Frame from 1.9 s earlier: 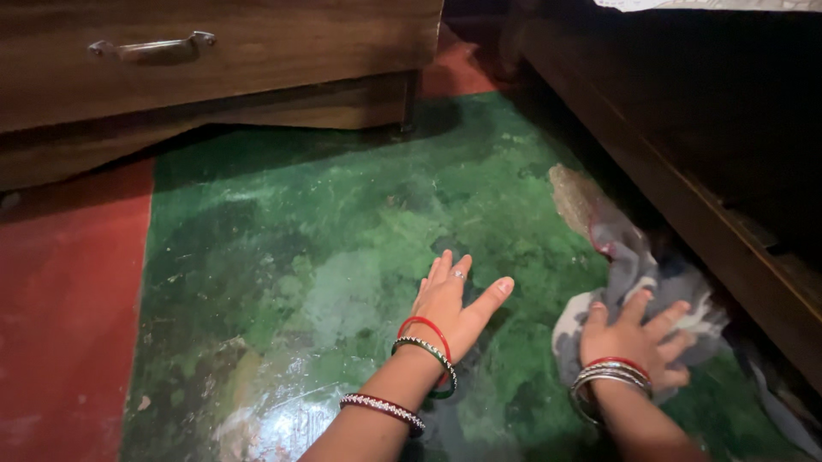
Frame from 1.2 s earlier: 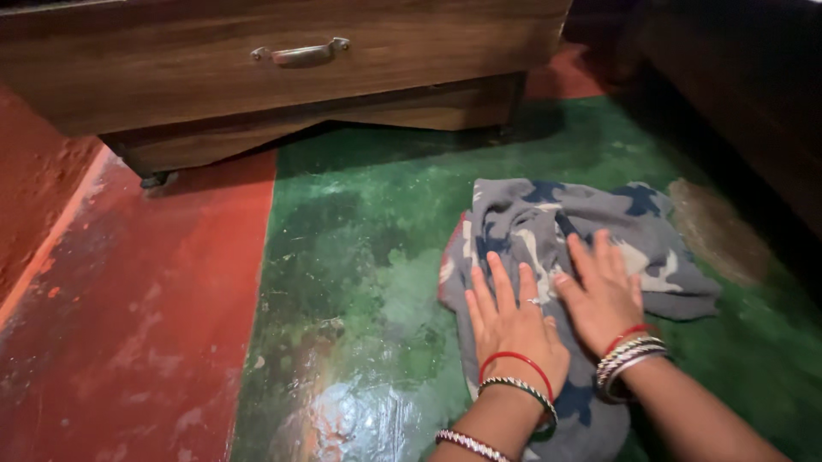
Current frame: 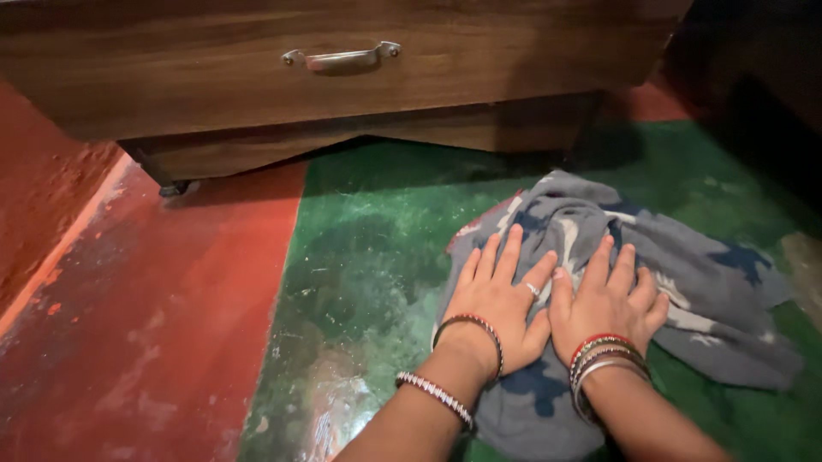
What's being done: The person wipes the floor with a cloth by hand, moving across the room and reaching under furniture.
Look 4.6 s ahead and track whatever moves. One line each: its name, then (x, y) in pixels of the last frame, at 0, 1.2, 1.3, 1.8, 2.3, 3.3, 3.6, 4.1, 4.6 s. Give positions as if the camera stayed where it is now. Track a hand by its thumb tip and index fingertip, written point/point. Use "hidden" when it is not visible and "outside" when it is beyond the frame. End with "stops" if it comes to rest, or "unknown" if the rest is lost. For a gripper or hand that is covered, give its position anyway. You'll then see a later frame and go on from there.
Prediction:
gray star-patterned cloth: (597, 293) (499, 291) (492, 289) (468, 274) (411, 258) (260, 231) (244, 257) (443, 272) (465, 280)
left hand: (546, 316)/(550, 251) (419, 314)/(431, 252) (414, 304)/(422, 243) (401, 298)/(403, 239) (296, 282)/(326, 226) (186, 231)/(189, 180) (189, 295)/(159, 239) (418, 307)/(401, 241) (421, 316)/(433, 248)
right hand: (557, 278)/(612, 239) (443, 294)/(484, 254) (437, 285)/(476, 245) (423, 287)/(455, 242) (342, 279)/(399, 219) (256, 260)/(249, 203) (288, 283)/(276, 259) (461, 326)/(457, 283) (469, 336)/(492, 281)

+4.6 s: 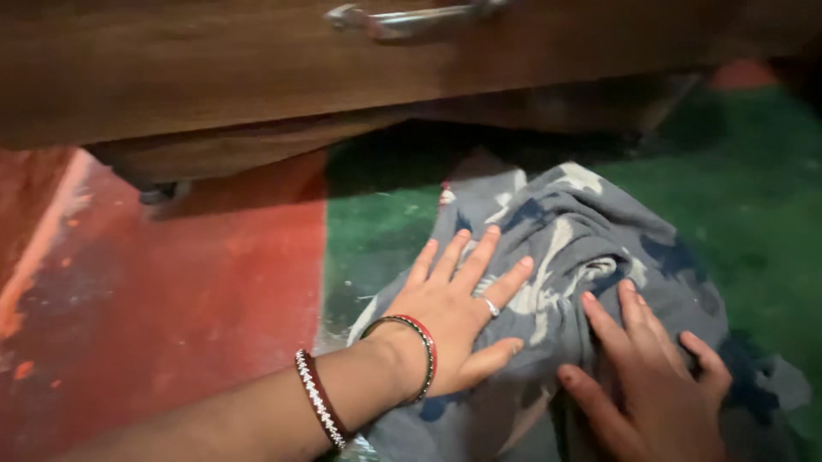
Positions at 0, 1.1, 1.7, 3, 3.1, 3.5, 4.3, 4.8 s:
gray star-patterned cloth: (565, 302) (308, 306) (607, 326) outside outside outside outside outside
left hand: (513, 352)/(524, 261) (306, 322)/(272, 235) (594, 392)/(566, 290) outside outside outside outside outside
right hand: (569, 371)/(594, 300) (306, 331)/(340, 233) (613, 392)/(646, 299) outside outside outside outside outside

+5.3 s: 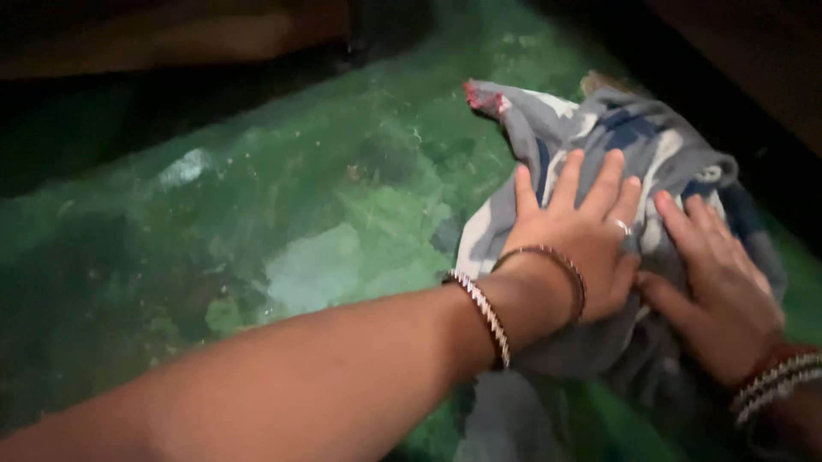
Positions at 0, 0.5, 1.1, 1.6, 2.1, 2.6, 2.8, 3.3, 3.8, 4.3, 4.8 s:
gray star-patterned cloth: (623, 231) (633, 269) (681, 308) (715, 303) (783, 367) (812, 408) (817, 407) (819, 405) outside (630, 255) (440, 268)
left hand: (631, 263)/(629, 178) (660, 327)/(655, 232) (700, 351)/(724, 264) (749, 327)/(774, 251) outside outside outside outside outside (609, 333)/(624, 244) (384, 396)/(401, 259)
right hand: (641, 289)/(663, 201) (665, 345)/(692, 250) (685, 369)/(745, 293) (735, 343)/(788, 280) (780, 445)/outside outside/(809, 446) (774, 434)/outside outside outside (606, 297)/(692, 237) (430, 307)/(463, 203)

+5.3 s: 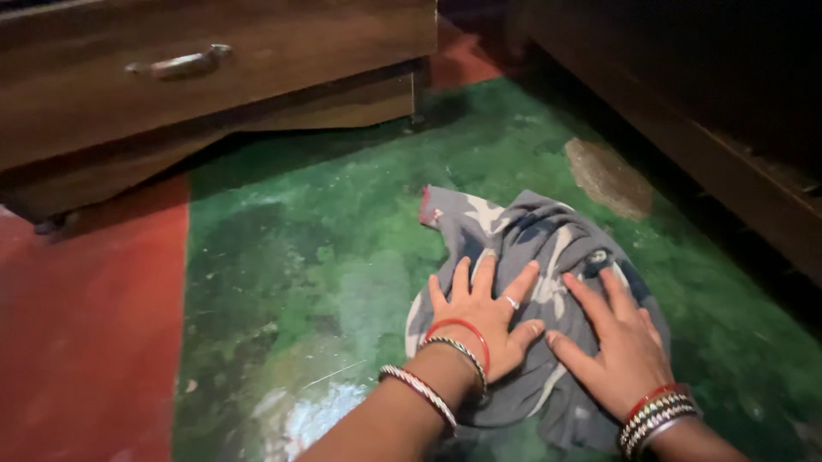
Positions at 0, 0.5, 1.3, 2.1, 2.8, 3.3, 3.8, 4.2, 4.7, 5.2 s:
gray star-patterned cloth: (539, 308) (546, 270) (474, 288) (439, 286) (375, 309) (331, 316) (329, 319) (359, 349) (389, 391) (224, 439)
left hand: (542, 334)/(536, 269) (536, 276)/(539, 224) (474, 321)/(457, 262) (432, 314)/(424, 260) (371, 336)/(356, 280) (323, 340)/(296, 289) (319, 335)/(291, 290) (348, 366)/(328, 312) (377, 432)/(367, 364) outside/(184, 405)
right hand: (553, 346)/(567, 272) (539, 270)/(565, 216) (487, 316)/(487, 246) (446, 315)/(453, 246) (380, 341)/(381, 276) (343, 335)/(325, 273) (339, 329)/(328, 271) (365, 359)/(369, 294) (398, 421)/(414, 349) (236, 461)/(256, 375)

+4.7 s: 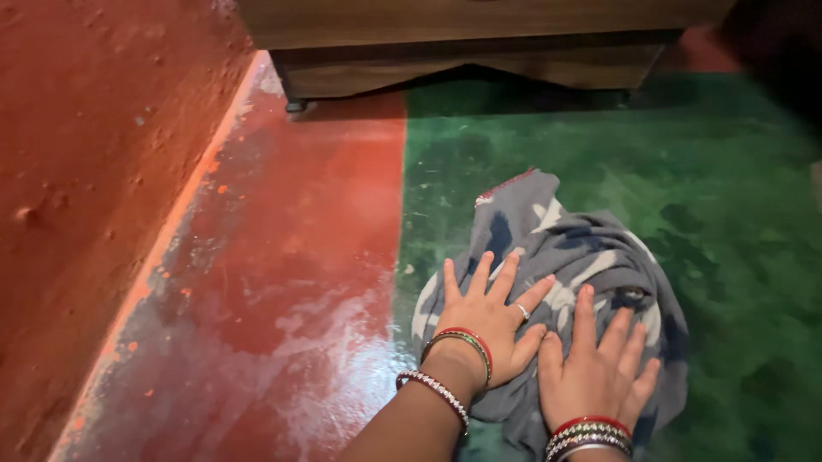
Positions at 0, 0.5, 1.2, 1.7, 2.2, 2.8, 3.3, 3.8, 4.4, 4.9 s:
gray star-patterned cloth: (555, 308) (428, 276) (324, 272) (351, 285) (381, 260) (387, 275) (497, 299) (577, 311) (575, 267) (575, 248)
left hand: (540, 330)/(548, 277) (410, 295)/(414, 239) (322, 284)/(291, 245) (334, 298)/(319, 239) (363, 263)/(352, 204) (379, 281)/(359, 235) (494, 316)/(472, 265) (562, 337)/(556, 287) (561, 267)/(556, 218) (562, 237)/(556, 196)
right hand: (547, 337)/(587, 288) (425, 297)/(458, 245) (344, 285)/(335, 232) (353, 302)/(374, 258) (379, 266)/(400, 207) (398, 309)/(393, 231) (517, 345)/(516, 273) (575, 353)/(598, 297) (576, 270)/(598, 228) (574, 244)/(598, 195)

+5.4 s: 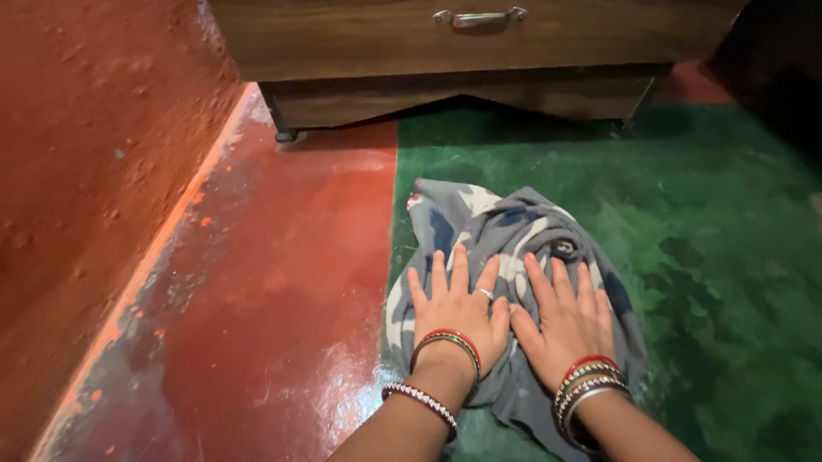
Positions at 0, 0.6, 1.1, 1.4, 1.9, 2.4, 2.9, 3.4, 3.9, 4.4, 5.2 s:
gray star-patterned cloth: (514, 305) (521, 308) (524, 307) (519, 309) (506, 322) (496, 305) (473, 303) (434, 318) (410, 304) (389, 317) (319, 340)
left hand: (502, 304)/(491, 257) (516, 307)/(512, 249) (516, 295)/(505, 241) (518, 298)/(503, 243) (509, 328)/(493, 269) (493, 304)/(483, 248) (474, 298)/(465, 244) (432, 332)/(430, 273) (406, 296)/(398, 238) (384, 308)/(369, 248) (310, 339)/(301, 277)
right hand: (513, 311)/(532, 256) (519, 308)/(545, 247) (523, 293)/(545, 236) (524, 298)/(543, 245) (514, 329)/(532, 270) (502, 304)/(518, 246) (481, 301)/(501, 248) (435, 343)/(463, 274) (415, 303)/(433, 234) (386, 330)/(403, 244) (313, 364)/(334, 276)

